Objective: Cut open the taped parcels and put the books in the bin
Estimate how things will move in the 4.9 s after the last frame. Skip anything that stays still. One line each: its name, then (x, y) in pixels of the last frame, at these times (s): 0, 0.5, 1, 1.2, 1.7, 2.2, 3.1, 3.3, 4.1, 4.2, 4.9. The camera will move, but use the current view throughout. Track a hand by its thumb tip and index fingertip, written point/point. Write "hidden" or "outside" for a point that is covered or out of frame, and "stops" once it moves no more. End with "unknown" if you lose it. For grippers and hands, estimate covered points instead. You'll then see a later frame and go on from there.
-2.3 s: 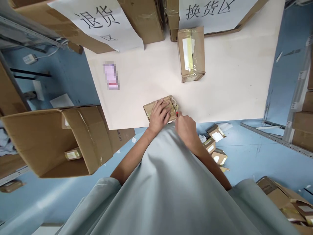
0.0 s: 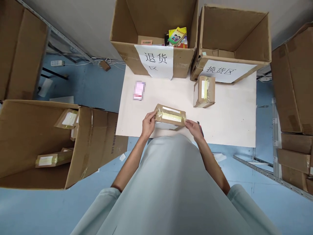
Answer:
small taped cardboard parcel: (170, 118) (176, 122) (174, 127) (174, 128) (175, 126) (176, 118) (178, 119) (178, 121) (170, 132) stops
cream book with red and blue cover: hidden hidden hidden hidden hidden hidden hidden hidden (178, 118) (177, 116) (174, 111)
white translucent wrapping sheet: hidden hidden (171, 132) (171, 132) (171, 132) (171, 132) (190, 117) (189, 117) (216, 106) (211, 103) hidden
left hand: (153, 117)/(158, 112) (161, 126)/(163, 124) (164, 125)/(161, 131) (166, 127)/(161, 133) (168, 132)/(164, 130) (168, 129)/(163, 114) (177, 118)/(179, 119) (176, 119)/(178, 119) (179, 106)/(175, 106) (176, 105)/(172, 104) (166, 102)/(165, 103)
right hand: (183, 121)/(183, 121) (188, 125)/(189, 124) (186, 131)/(188, 135) (186, 132)/(188, 131) (187, 124)/(190, 115) (187, 114)/(188, 107) (183, 123)/(195, 113) (181, 125)/(194, 112) unknown

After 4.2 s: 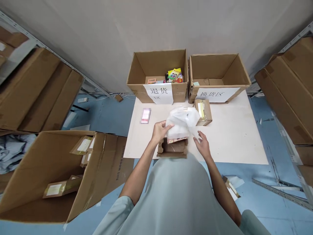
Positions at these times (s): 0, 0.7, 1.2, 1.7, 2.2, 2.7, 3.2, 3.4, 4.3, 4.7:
cream book with red and blue cover: (177, 134) (174, 130) (171, 131) (175, 133) (193, 130) (203, 140) stops
white translucent wrapping sheet: (182, 123) (173, 122) (176, 121) (180, 122) (163, 129) (159, 132) (161, 128) (169, 121) (175, 141) (171, 146)
left hand: (176, 125)/(174, 124) (167, 123)/(167, 124) (162, 126)/(163, 126) (166, 127)/(167, 128) (156, 129)/(155, 126) (153, 132)/(154, 126) (155, 127)/(151, 119) (160, 127)/(152, 115) (174, 146)/(171, 146) (161, 143)/(162, 140)
right hand: (194, 136)/(196, 131) (188, 125)/(197, 108) (200, 122)/(205, 114) (185, 126)/(182, 126) (203, 129)/(202, 127) (208, 135)/(209, 137) (180, 126)/(184, 114) (176, 133)/(178, 119) (175, 145)/(174, 139) (174, 146)/(173, 144)

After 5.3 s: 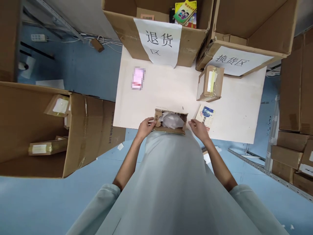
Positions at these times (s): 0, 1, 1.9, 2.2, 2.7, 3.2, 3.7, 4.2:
small taped cardboard parcel: (171, 121) (175, 97) hidden hidden hidden hidden (191, 129) (191, 129)
cream book with red and blue cover: (204, 117) (204, 119) (218, 112) (204, 106) (198, 96) (210, 109) (204, 102) (221, 111)
left hand: (157, 120)/(155, 119) (169, 104)/(171, 101) (192, 106)/(186, 100) (177, 105)/(170, 98) (194, 112)/(180, 106) (173, 108)/(169, 97) (180, 104)/(173, 92) (189, 109)/(187, 95)
right hand: (188, 122)/(187, 122) (204, 125)/(209, 125) (223, 99)/(252, 65) (212, 106)/(221, 81) (170, 119)/(181, 96) (214, 116)/(204, 101) (206, 107)/(207, 87) (224, 105)/(204, 106)

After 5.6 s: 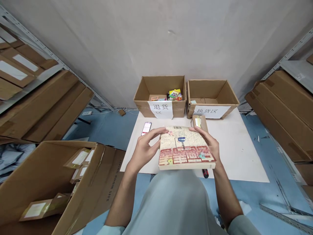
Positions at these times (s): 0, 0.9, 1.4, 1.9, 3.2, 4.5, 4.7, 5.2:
cream book with red and blue cover: (185, 148) (178, 132) (177, 149) (175, 142) (175, 96) stops
white translucent wrapping sheet: hidden hidden (169, 136) hidden (178, 150) hidden hidden hidden
left hand: (166, 139)/(167, 131) (163, 127)/(160, 135) (158, 137)/(162, 143) unknown
right hand: (193, 142)/(193, 127) (189, 130)/(192, 138) (191, 138)/(185, 146) (181, 136)/(180, 136) (184, 160)/(184, 160) (212, 199)/(212, 197) (202, 158)/(201, 159) (201, 130)/(199, 135)

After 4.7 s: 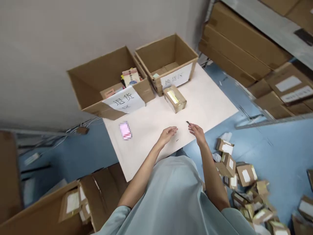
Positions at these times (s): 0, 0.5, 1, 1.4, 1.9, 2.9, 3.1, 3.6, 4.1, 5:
small taped cardboard parcel: (175, 99) (175, 94) (179, 96) (175, 103) (158, 136) (156, 133) (157, 134) (162, 136) (158, 136) (162, 135)
left hand: (178, 130)/(178, 128) (166, 120)/(165, 120) (172, 96)/(170, 90) (168, 104)/(168, 100) (156, 146)/(152, 143) (153, 142)/(152, 141) (157, 148)/(154, 144) (162, 152)/(160, 147) (151, 145)/(150, 142) (160, 144)/(159, 139)
right hand: (190, 124)/(189, 125) (177, 101)/(178, 106) (181, 107)/(183, 114) (182, 113)/(182, 116) (172, 128)/(173, 130) unknown

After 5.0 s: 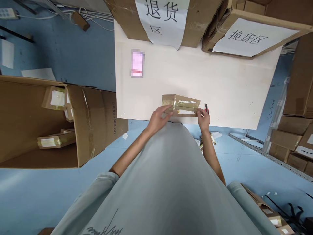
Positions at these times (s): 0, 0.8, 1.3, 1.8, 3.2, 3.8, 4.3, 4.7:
small taped cardboard parcel: (181, 106) (174, 105) (159, 104) (173, 108) (192, 111) (199, 109) stops
red and black utility knife: (206, 110) (206, 110) (206, 110) (206, 110) (207, 113) (225, 104) (194, 111) (192, 112)
left hand: (171, 113)/(172, 106) (159, 107)/(160, 106) (141, 105)/(143, 107) (159, 111)/(159, 109) (178, 110)/(176, 106) (185, 111)/(186, 108) stops
right hand: (197, 110)/(195, 109) (188, 110)/(186, 108) (160, 112)/(157, 110) (188, 110)/(187, 111) (205, 115)/(207, 114) (221, 105)/(219, 104) (195, 113)/(192, 112) (195, 114)/(193, 111)

